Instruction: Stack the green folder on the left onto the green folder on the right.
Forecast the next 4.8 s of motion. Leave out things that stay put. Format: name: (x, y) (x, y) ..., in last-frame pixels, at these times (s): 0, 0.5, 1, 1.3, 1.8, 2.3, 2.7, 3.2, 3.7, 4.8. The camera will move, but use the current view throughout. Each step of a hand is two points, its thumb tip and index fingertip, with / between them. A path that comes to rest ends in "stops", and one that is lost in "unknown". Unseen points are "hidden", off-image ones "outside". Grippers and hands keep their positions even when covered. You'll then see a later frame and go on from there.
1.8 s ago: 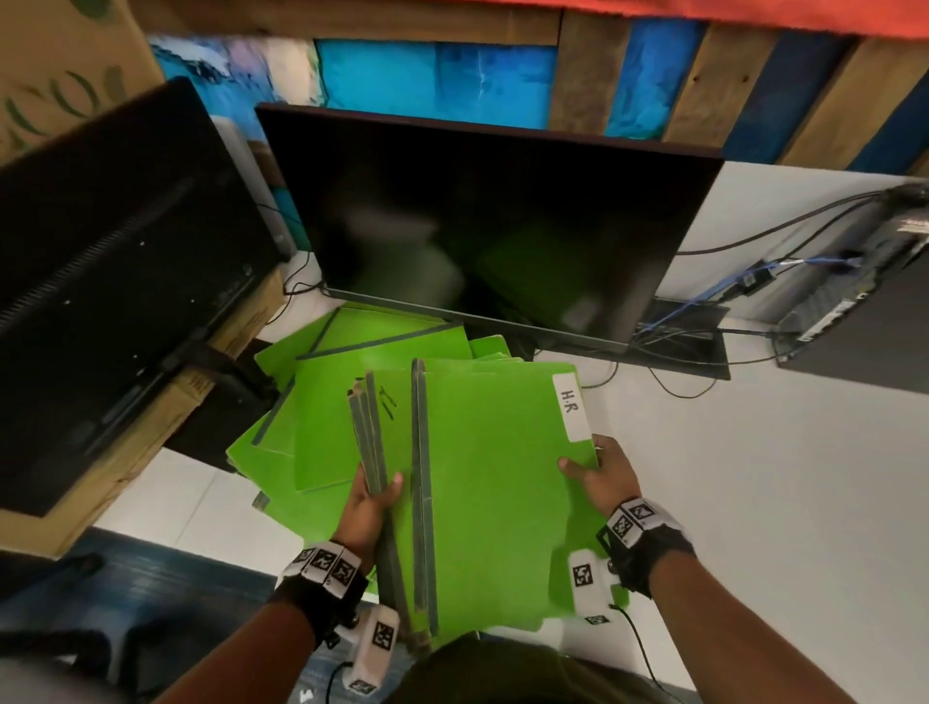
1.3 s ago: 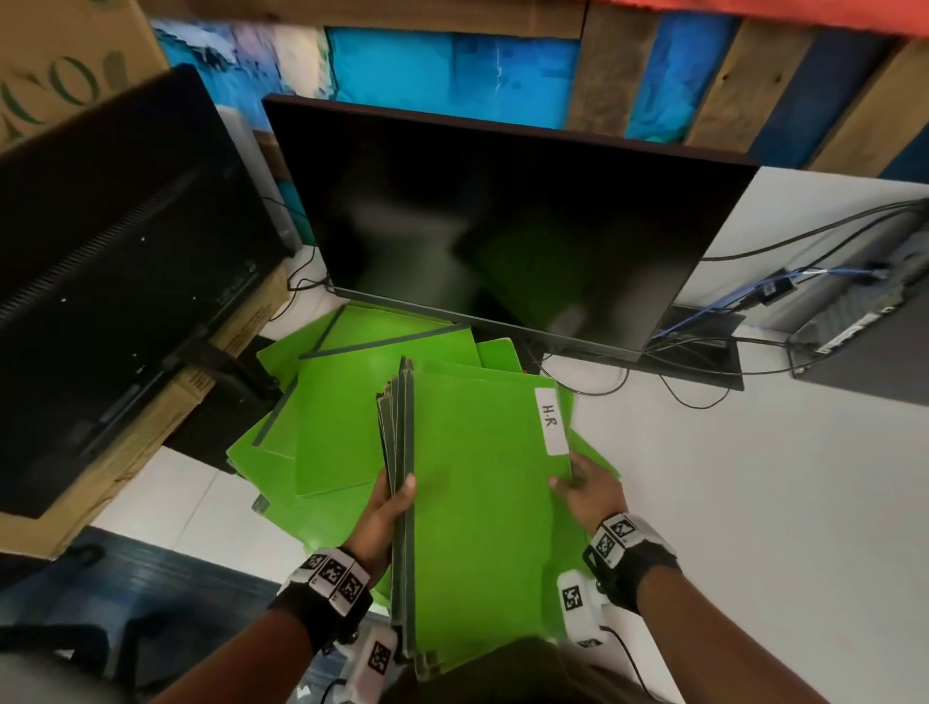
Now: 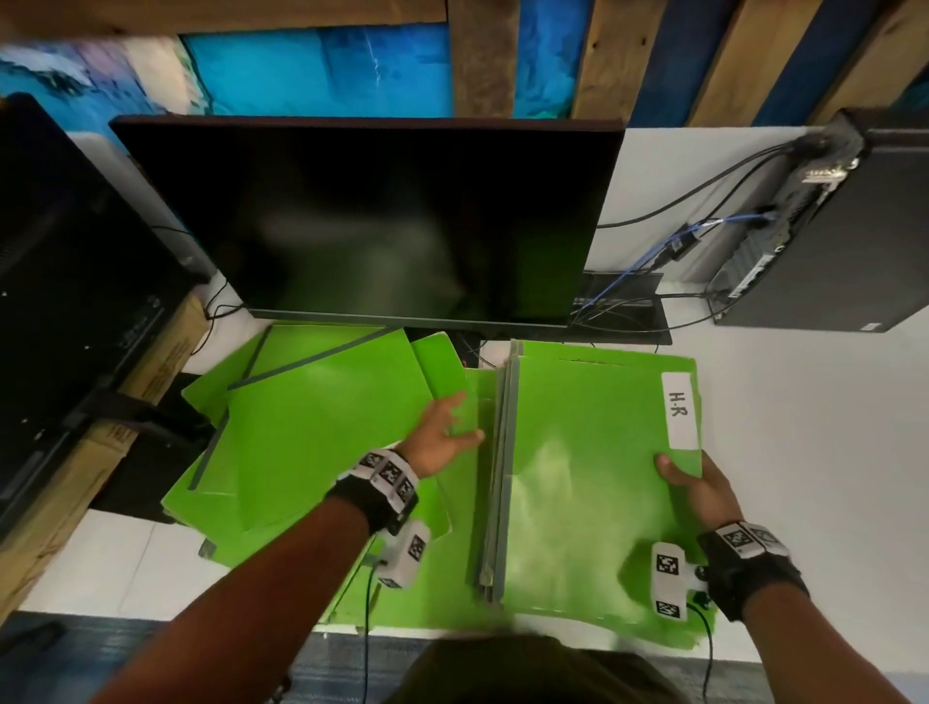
stack of green folders with H.R label: (595, 486) (599, 493) (599, 499) (596, 499) (593, 496) (594, 495) (620, 510) (600, 506) stops
green folders with SECURITY label: (327, 428) (351, 462) (347, 456) (324, 441) (322, 463) (337, 473) (511, 482) (601, 493) stops
plain green folders with grey spines: hidden hidden hidden hidden hidden hidden (373, 492) (373, 492) (359, 500) (371, 529)
left hand: (482, 434)/(465, 395) (382, 469)/(348, 433) (321, 423)/(269, 432) (299, 432)/(213, 430) (302, 447)/(217, 453) (289, 467)/(279, 448) (444, 459)/(429, 451) (522, 472)/(499, 433) (398, 487)/(432, 414) (369, 422)/(328, 402)
right hand: (658, 463)/(664, 450) (658, 470)/(669, 470) (655, 470)/(670, 472) (657, 469)/(669, 473) (655, 468)/(669, 469) (658, 469)/(669, 470) (659, 470)/(666, 474) (668, 463)/(667, 475) (670, 465)/(671, 480) (672, 466)/(678, 483)

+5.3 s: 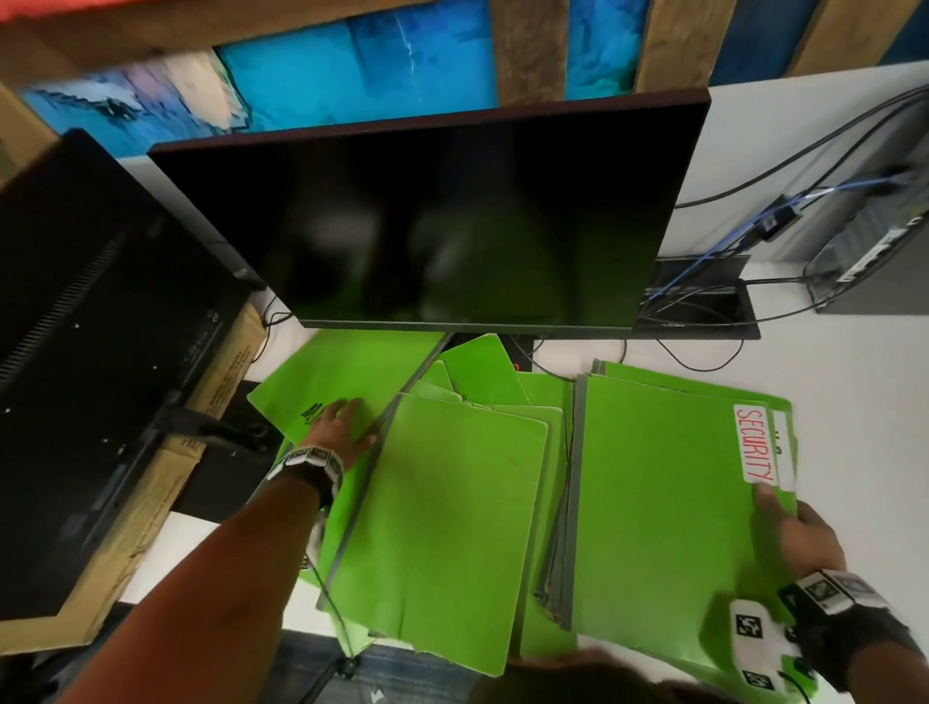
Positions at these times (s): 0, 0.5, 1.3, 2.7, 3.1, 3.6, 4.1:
green folders with SECURITY label: (672, 520) (674, 516) (673, 517) (753, 494) (776, 477) hidden hidden
green folder with black scribble: (341, 380) (323, 375) (398, 448) (641, 503) (679, 514) stops
plain green folders with grey spines: (440, 525) (440, 525) (440, 525) (440, 525) (440, 525) (348, 464) (389, 491)
left hand: (375, 439)/(356, 399) (288, 418)/(318, 387) (354, 455)/(305, 482) (584, 446)/(556, 413) (610, 452)/(560, 419) (433, 422)/(413, 398) (418, 473)/(387, 451)
right hand: (761, 487)/(765, 505) (761, 486)/(771, 501) (760, 486)/(767, 502) (763, 489)/(761, 504) (788, 487)/(768, 505) (752, 491)/(758, 507) (750, 488)/(759, 504)

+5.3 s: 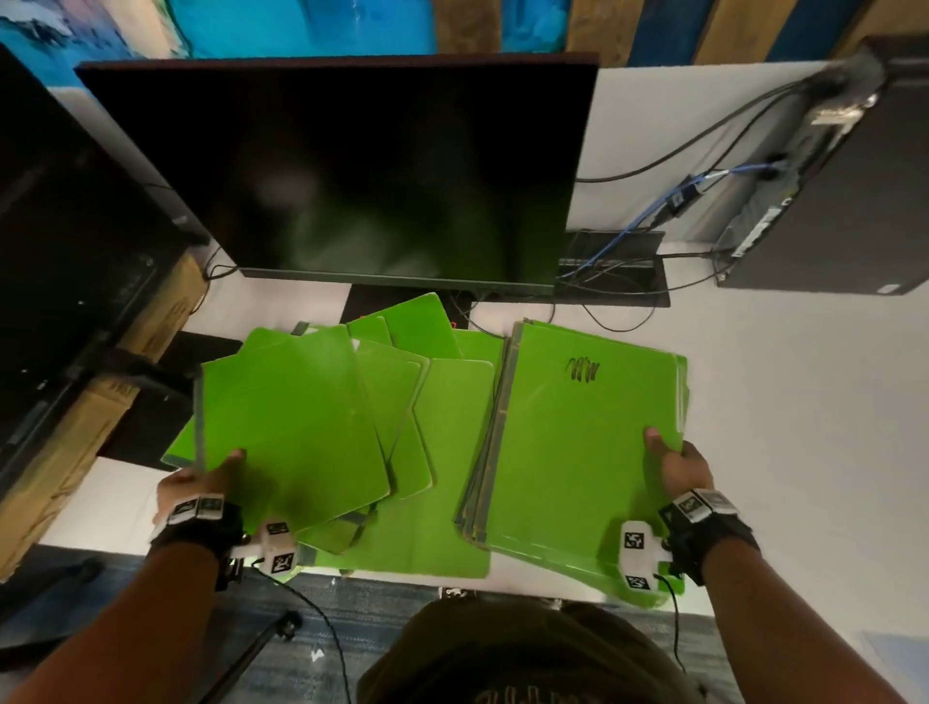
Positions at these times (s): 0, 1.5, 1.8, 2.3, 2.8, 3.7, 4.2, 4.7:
stack of green folders with H.R label: (581, 453) (580, 456) (589, 469) (581, 469) (581, 462) (585, 460) (587, 458) (587, 473)
green folder with black scribble: (584, 447) (584, 449) (612, 456) hidden hidden hidden hidden hidden
plain green folders with grey spines: (290, 433) (210, 271) (516, 286) (592, 452) (591, 454) (593, 458) (594, 457) (613, 482)
green folders with I.T label: hidden hidden hidden (333, 435) (333, 435) (362, 456) (323, 400) (468, 302)
left hand: (247, 454)/(218, 480) (156, 322)/(149, 314) (410, 306)/(397, 249) (530, 406)/(515, 348) (497, 430)/(513, 384) (324, 458)/(268, 463) (271, 426)/(260, 411) (394, 333)/(384, 309)
right hand: (649, 428)/(659, 443) (648, 427)/(657, 444) (649, 429)/(657, 444) (695, 415)/(653, 446) (656, 418)/(658, 441) stops

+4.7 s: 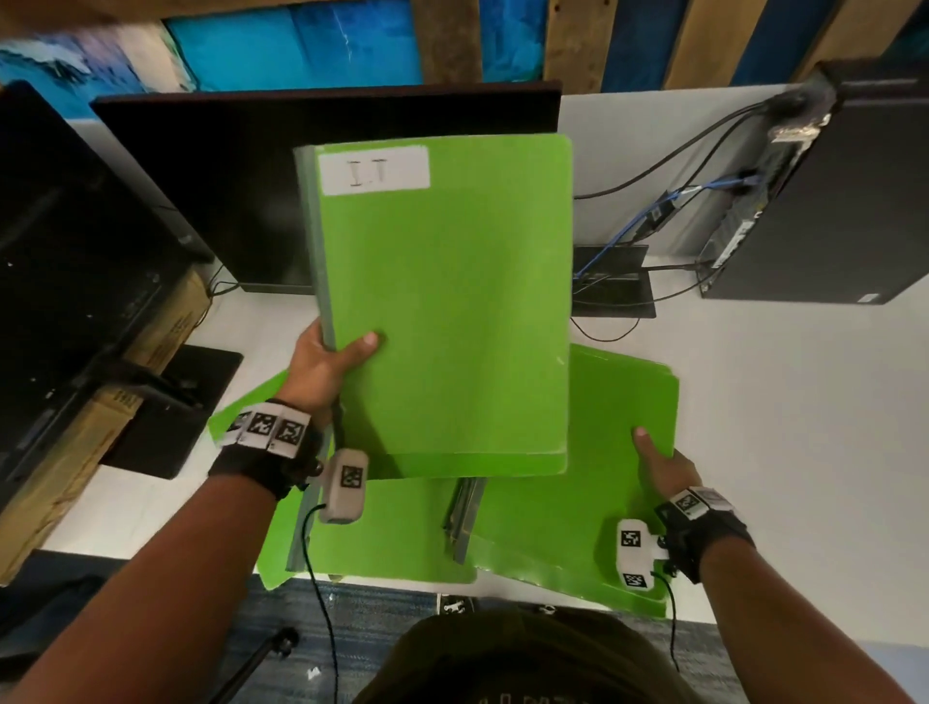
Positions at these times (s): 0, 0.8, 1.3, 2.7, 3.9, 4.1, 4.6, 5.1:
green folders with I.T label: (443, 308) (570, 466) (570, 465) (567, 465) hidden hidden hidden hidden
pale green folders with grey spines: (385, 523) (385, 523) (399, 466) (358, 408) (583, 458) (576, 453) (571, 458) (567, 459)
bright green folders with grey spines: hidden (247, 433) (247, 433) (247, 433) (247, 433) (247, 433) (298, 444) (282, 422)
left hand: (379, 341)/(370, 318) (516, 454)/(485, 423) (367, 439)/(306, 437) (317, 399)/(300, 402) (519, 433)/(488, 401) (464, 417)/(460, 383) (355, 503)/(397, 437) (370, 360)/(337, 325)
right hand: (636, 429)/(651, 450) (660, 425)/(653, 458) (630, 428)/(641, 447) (630, 429)/(645, 449) (651, 428)/(646, 456) (633, 428)/(639, 450) stops

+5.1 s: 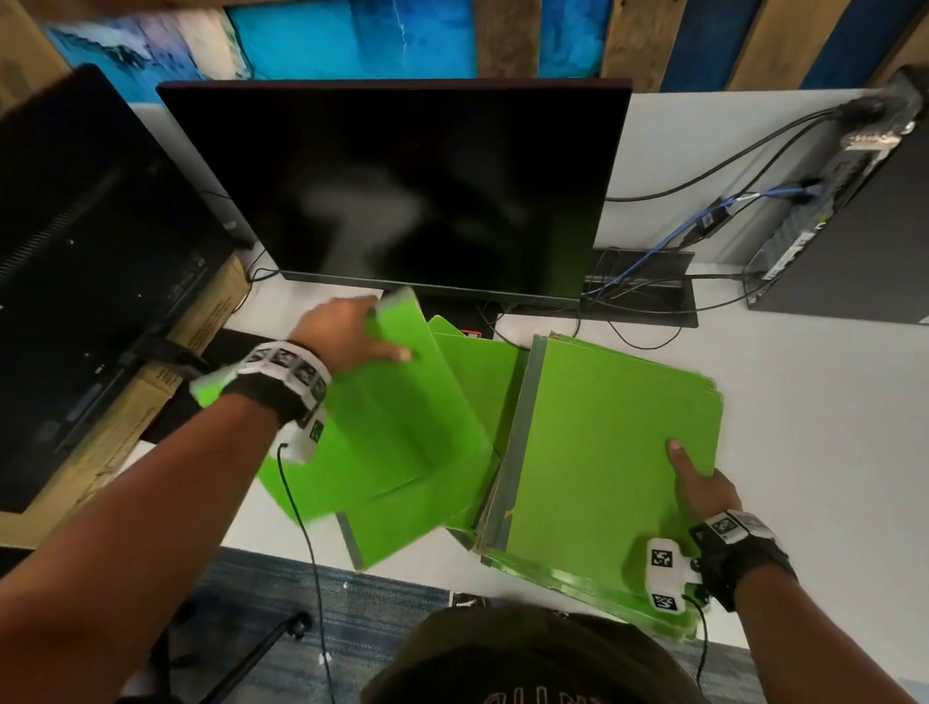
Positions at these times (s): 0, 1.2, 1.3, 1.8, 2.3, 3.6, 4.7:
pale green folders with grey spines: (607, 467) (610, 466) (608, 464) (605, 468) (660, 462) hidden hidden
bright green folders with grey spines: (348, 414) (388, 445) (391, 444) (346, 393) (532, 420) (600, 459) (593, 456)
pair of plain green folders: (486, 392) (486, 392) (486, 392) (486, 392) (486, 392) (441, 423) (439, 414)
left hand: (411, 354)/(377, 317) (331, 425)/(312, 436) (338, 422)/(313, 429) (285, 349)/(276, 337) (488, 354)/(467, 337) (387, 452)/(353, 456) (377, 405)/(351, 433)

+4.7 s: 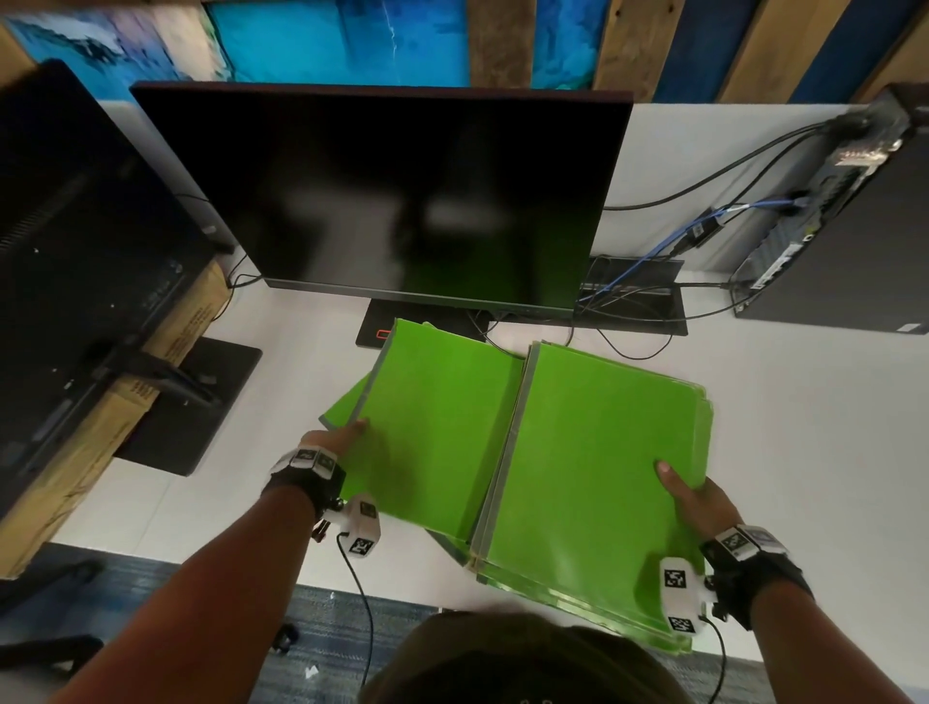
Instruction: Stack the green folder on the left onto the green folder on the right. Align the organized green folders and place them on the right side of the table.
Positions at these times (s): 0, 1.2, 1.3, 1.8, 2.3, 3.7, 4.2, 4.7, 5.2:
stack of green folders with H.R label: (592, 486) (595, 489) (594, 489) (592, 488) (588, 506) (580, 377) (530, 386) (541, 374) (536, 375)
pair of plain green folders: (433, 428) (332, 443) (332, 446) (336, 395) (632, 419) hidden hidden hidden hidden
left hand: (366, 418)/(339, 446) (280, 450)/(265, 447) (276, 440)/(262, 447) (250, 390)/(253, 350) (522, 391)/(525, 344) (497, 394)/(484, 338) (449, 367)/(415, 293) (433, 254)/(439, 254) (427, 289)/(423, 253)
right hand: (658, 464)/(666, 472) (659, 467)/(670, 482) (658, 467)/(670, 481) (657, 465)/(670, 480) (659, 465)/(666, 477) (631, 427)/(661, 384) (585, 425)/(610, 380) (663, 366)/(652, 325) (672, 339)/(660, 295)

